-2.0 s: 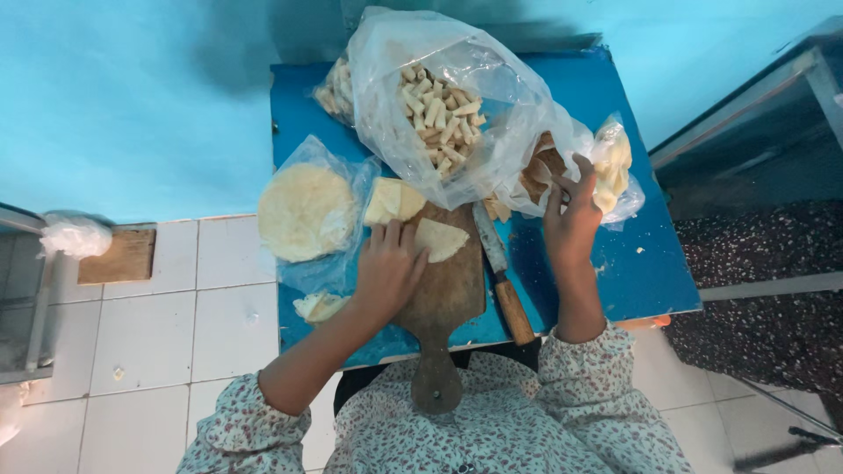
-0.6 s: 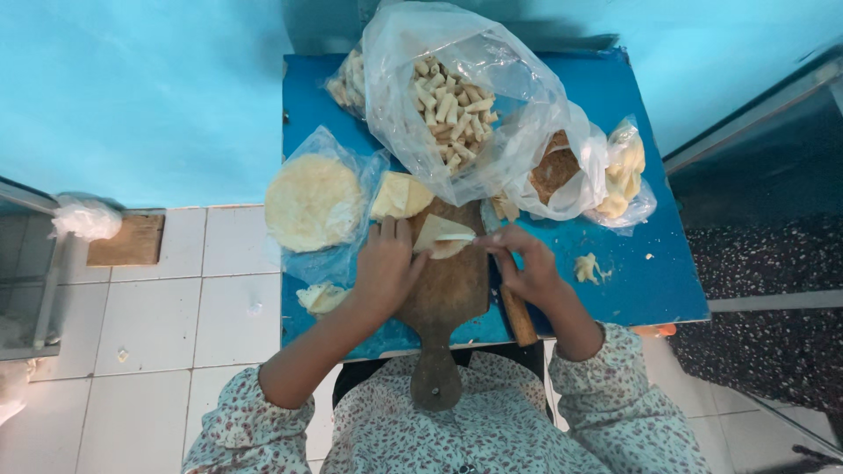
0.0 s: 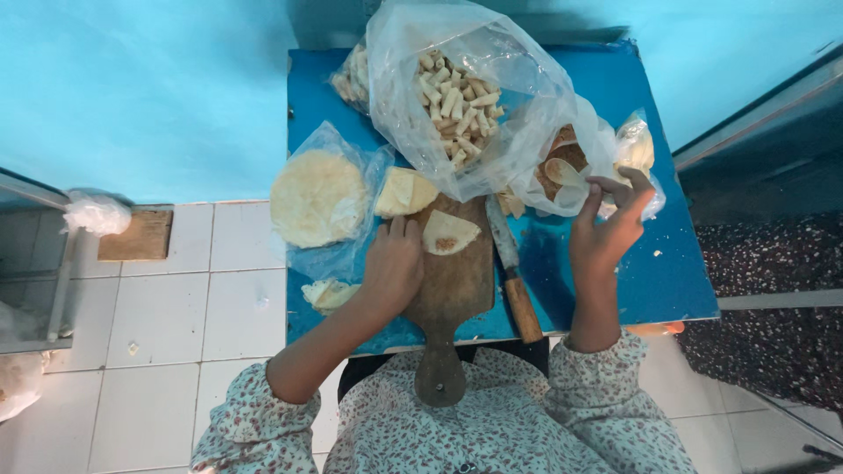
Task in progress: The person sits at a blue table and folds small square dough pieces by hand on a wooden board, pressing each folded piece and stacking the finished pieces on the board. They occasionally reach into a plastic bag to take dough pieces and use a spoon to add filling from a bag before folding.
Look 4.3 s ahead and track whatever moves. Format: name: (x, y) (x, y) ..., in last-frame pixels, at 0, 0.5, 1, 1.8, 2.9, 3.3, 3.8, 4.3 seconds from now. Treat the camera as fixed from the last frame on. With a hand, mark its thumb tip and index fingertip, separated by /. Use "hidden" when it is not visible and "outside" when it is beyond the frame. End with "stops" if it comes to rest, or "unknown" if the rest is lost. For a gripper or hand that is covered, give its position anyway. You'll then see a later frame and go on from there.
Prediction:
left hand: (414, 250)/(413, 238) (441, 250)/(435, 239) (452, 241)/(449, 236) (450, 251)/(451, 240) (451, 260)/(456, 247) (439, 262)/(450, 247) (447, 260)/(449, 246) (446, 249)/(448, 243)
right hand: (595, 188)/(618, 174) (488, 238)/(488, 210) (477, 233)/(487, 200) (467, 252)/(472, 218) (472, 254)/(470, 226) (466, 256)/(468, 225) (466, 253)/(461, 237) (469, 249)/(467, 216)

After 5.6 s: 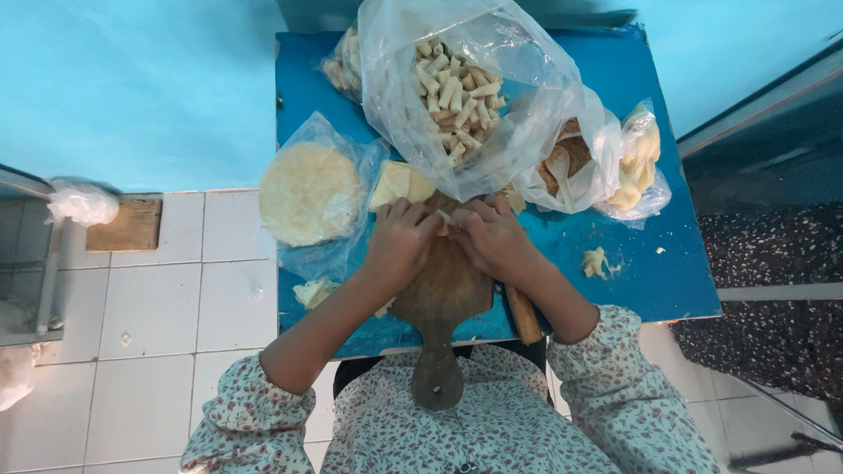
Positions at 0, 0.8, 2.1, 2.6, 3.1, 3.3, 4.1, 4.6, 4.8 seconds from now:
thin pale dough wrapper: hidden hidden (460, 251) (462, 235) (474, 225) (471, 235) (459, 226) (465, 226) (466, 215)
left hand: (432, 234)/(435, 228) (419, 216)/(425, 197) (433, 226)/(439, 212) (437, 235)/(438, 211) (438, 234)/(445, 220) (431, 248)/(438, 239) (421, 219)/(426, 208) (407, 196)/(407, 190) (396, 172)/(393, 170)
right hand: (457, 236)/(457, 221) (455, 232)/(445, 211) (455, 239)/(460, 217) (462, 247)/(471, 208) (487, 234)/(475, 222) (480, 246)/(477, 229) (466, 222)/(470, 198) (466, 230)/(468, 203) (455, 236)/(456, 213)

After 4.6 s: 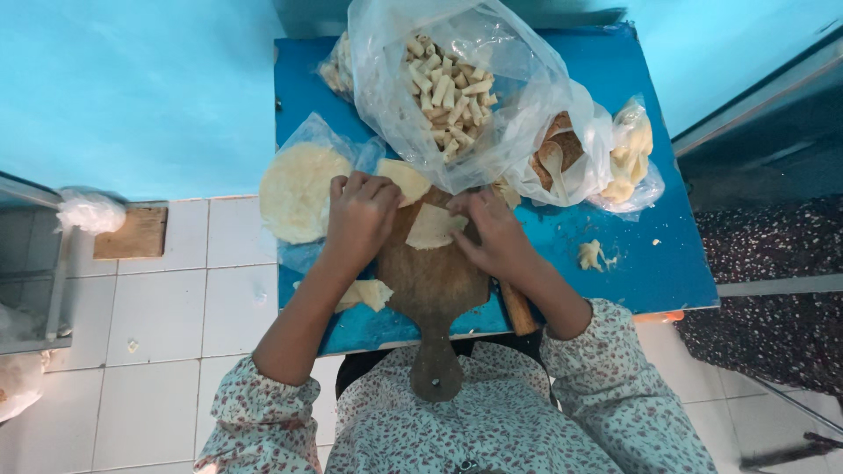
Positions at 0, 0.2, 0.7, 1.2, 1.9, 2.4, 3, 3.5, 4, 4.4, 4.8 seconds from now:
thin pale dough wrapper: (403, 179) (404, 182) (399, 197) (434, 242) (457, 246) (447, 223) (447, 230) (446, 234) (443, 233) (434, 224) (434, 224)
thin pale dough wrapper: hidden hidden hidden hidden (412, 265) (412, 265) (412, 265) (412, 265) (404, 263) (436, 277) (451, 258)
left hand: (397, 201)/(397, 195) (386, 177)/(383, 176) (388, 191)/(386, 190) (432, 250)/(426, 218) (417, 251)/(410, 210) (421, 238)/(422, 229) (426, 254)/(429, 247) (414, 243)/(412, 231) (391, 252)/(387, 245) (433, 267)/(427, 255) (441, 252)/(439, 230)
right hand: (455, 233)/(456, 208) (445, 240)/(444, 218) (441, 238)/(455, 217) (450, 243)/(464, 212) (470, 244)/(471, 213) (473, 220)/(463, 205) (469, 230)/(457, 208) (488, 226)/(459, 209) (469, 234)/(453, 218) (444, 274)/(443, 233) (454, 254)/(453, 210)

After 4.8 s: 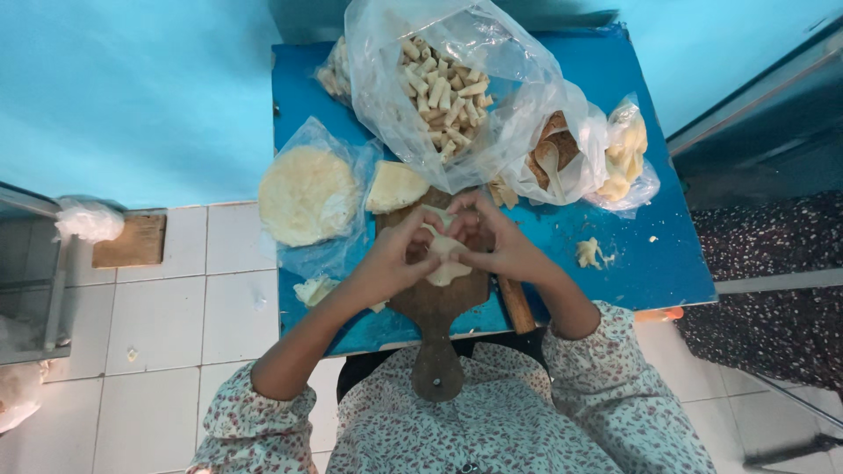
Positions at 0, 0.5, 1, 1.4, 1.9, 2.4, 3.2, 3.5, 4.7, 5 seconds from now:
thin pale dough wrapper: (448, 261) (442, 249) (440, 248) (434, 242) stops
thin pale dough wrapper: hidden hidden hidden (401, 179) (401, 184) (350, 164) (463, 290) (471, 285) (445, 262) (441, 261)
left hand: (439, 257)/(437, 234) (431, 263)/(436, 226) (402, 218)/(403, 198) (392, 201)/(394, 199) (397, 172)/(391, 170) (337, 139)/(341, 139) (459, 296)/(458, 280) (457, 299)/(447, 287) (400, 204)/(400, 193) (399, 194)/(398, 190)
right hand: (453, 259)/(451, 214) (453, 246)/(457, 208) (450, 243)/(459, 207) (450, 237)/(456, 214) (423, 245)/(415, 209) (417, 238)/(412, 194) (470, 293)/(476, 258) (479, 300)/(475, 265) (465, 265)/(477, 244) (456, 262)/(460, 241)

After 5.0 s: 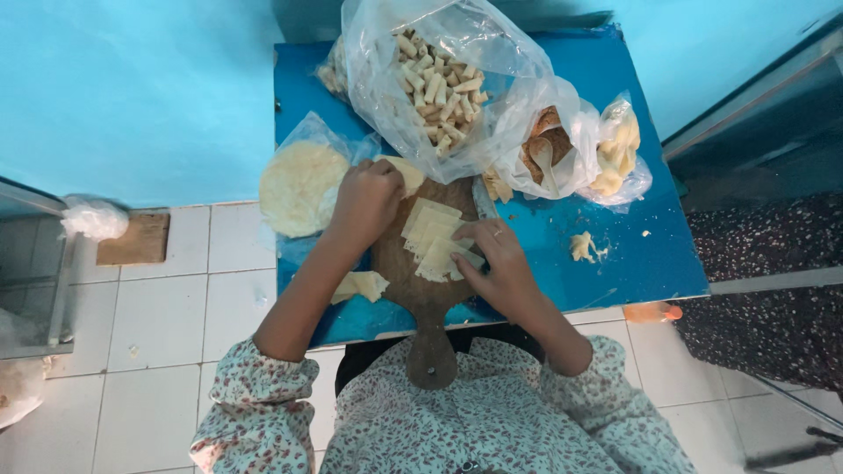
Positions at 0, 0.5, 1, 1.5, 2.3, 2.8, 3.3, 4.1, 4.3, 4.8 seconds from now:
thin pale dough wrapper: (404, 172) (403, 178) (359, 150) (453, 245) (448, 269) stops
thin pale dough wrapper: hidden hidden hidden hidden hidden (401, 169) (403, 176) (363, 152) (435, 215) (461, 294)
left hand: (400, 192)/(399, 188) (404, 187)/(399, 180) (352, 119)/(351, 122) (463, 264)/(461, 230) (439, 268)/(432, 246) (399, 196)/(393, 183) (396, 185)/(396, 180) (358, 146)/(356, 145) (438, 250)/(435, 239) (455, 316)/(446, 283)
right hand: (456, 258)/(460, 237) (429, 229)/(417, 207) (426, 227)/(412, 189) (468, 228)/(476, 192) (458, 273)/(469, 239) (437, 243)/(433, 218) (429, 224)/(421, 187) (422, 218)/(419, 203) (458, 215)/(456, 201) (464, 315)/(482, 266)

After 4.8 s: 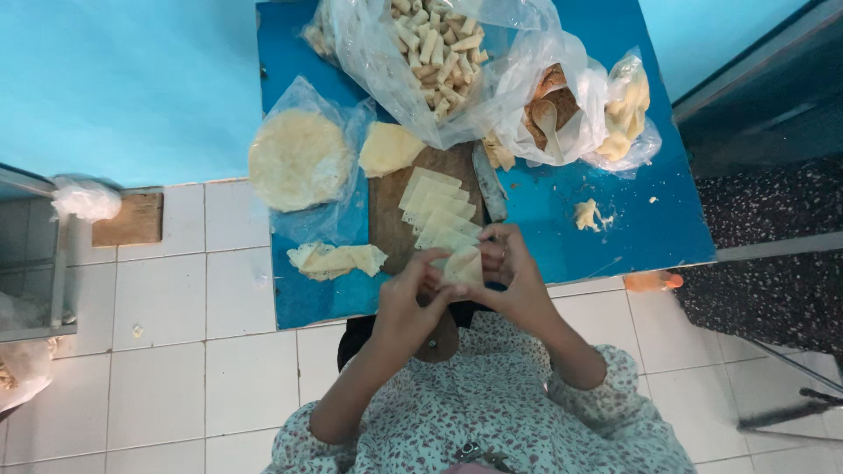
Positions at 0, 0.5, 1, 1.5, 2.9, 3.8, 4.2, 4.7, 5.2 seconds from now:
thin pale dough wrapper: (462, 269) (452, 262) (456, 260) (453, 263) (457, 256) (447, 256) (462, 250) stops
left hand: (457, 291)/(447, 258) (435, 282)/(437, 256) (435, 279)/(438, 265) (432, 288)/(430, 276) (438, 272)/(436, 259) (432, 264)/(428, 259) (437, 264)/(434, 250) (441, 267)/(435, 250) (446, 272)/(444, 252)
right hand: (465, 289)/(484, 240) (471, 258)/(487, 218) (474, 258)/(485, 225) (471, 255)/(469, 221) (472, 253)/(471, 227) (454, 246)/(447, 217) (509, 228)/(510, 206) (615, 233)/(596, 203) (613, 233)/(595, 215)

